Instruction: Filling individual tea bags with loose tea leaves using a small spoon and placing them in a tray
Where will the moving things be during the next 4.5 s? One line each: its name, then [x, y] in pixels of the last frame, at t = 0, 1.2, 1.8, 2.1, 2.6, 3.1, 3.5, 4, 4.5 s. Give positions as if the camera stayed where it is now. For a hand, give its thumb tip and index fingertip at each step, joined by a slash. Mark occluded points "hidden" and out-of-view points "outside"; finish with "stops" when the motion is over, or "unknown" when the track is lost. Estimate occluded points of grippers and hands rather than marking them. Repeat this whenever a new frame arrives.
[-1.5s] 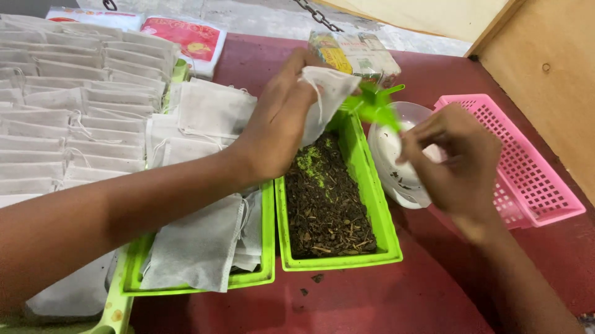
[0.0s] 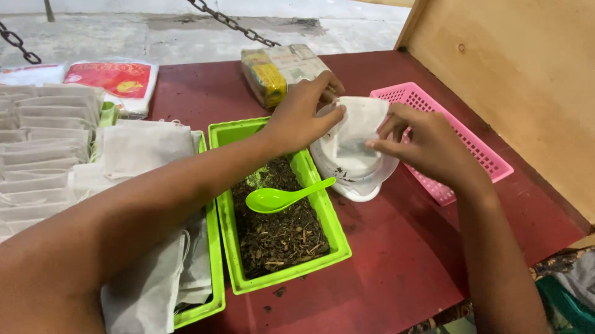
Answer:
filled white tea bag: [358, 130] [342, 133] stops
left hand: [345, 111]/[341, 95] [340, 116]/[342, 110] [326, 104]/[336, 102] [335, 105]/[335, 102] [334, 104]/[331, 107] [329, 104]/[327, 107] stops
right hand: [374, 148]/[381, 132] [396, 124]/[375, 121] [380, 124]/[366, 113] [380, 113]/[373, 112] [381, 114]/[374, 110] [369, 121]/[371, 113] [370, 126]/[370, 127] [371, 129]/[373, 136] [371, 129]/[375, 123]

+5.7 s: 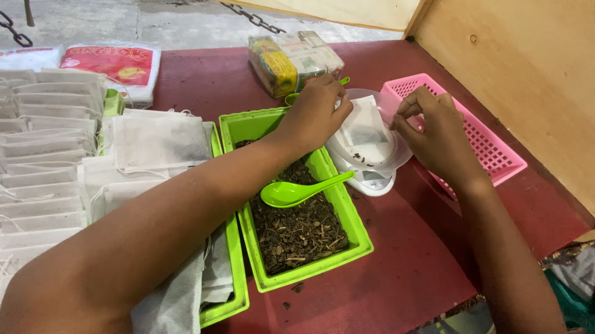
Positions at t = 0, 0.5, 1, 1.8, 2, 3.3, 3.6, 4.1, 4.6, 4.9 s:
filled white tea bag: [363, 122] [363, 122] [363, 122] [383, 108] [388, 98] [171, 172] [175, 182] [204, 188] [187, 184] [177, 182]
left hand: [349, 97]/[344, 97] [350, 97]/[345, 98] [350, 99]/[345, 99] [378, 100]/[365, 83] [376, 93]/[372, 88] [142, 201]/[125, 183] [174, 193]/[126, 145] [190, 213]/[193, 174] [244, 190]/[235, 154] [380, 144]/[390, 113]
right hand: [394, 121]/[400, 115] [395, 122]/[399, 114] [392, 113]/[390, 104] [412, 109]/[396, 97] [421, 102]/[404, 93] [208, 176]/[190, 187] [214, 174]/[199, 173] [237, 197]/[209, 196] [420, 105]/[409, 90] [469, 146]/[459, 156]

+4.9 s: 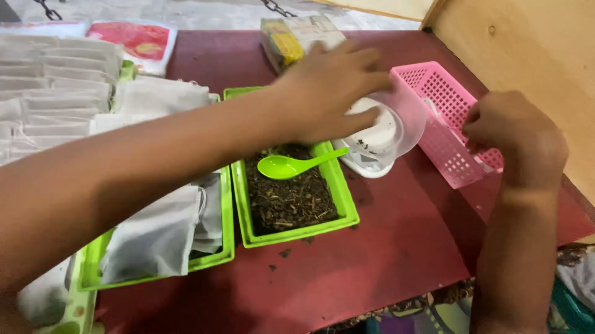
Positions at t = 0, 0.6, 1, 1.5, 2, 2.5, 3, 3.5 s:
filled white tea bag: [185, 144] [168, 139] stops
empty white tea bag: hidden [483, 156] [475, 100] [420, 77] [308, 118] [309, 124] [296, 133] [290, 156]
left hand: [378, 118]/[391, 90] [462, 116]/[458, 116] [459, 110]/[467, 87] [403, 64]/[376, 70] [324, 154]/[292, 118] [307, 117]/[296, 114] [293, 104]/[289, 105] [302, 139]/[294, 131]
right hand: [476, 134]/[465, 145] [473, 138]/[474, 142] [500, 105]/[483, 106] [438, 85]/[456, 38] [309, 118]/[320, 95] [341, 111]/[330, 112] [314, 130]/[322, 126] [313, 159]/[329, 141]

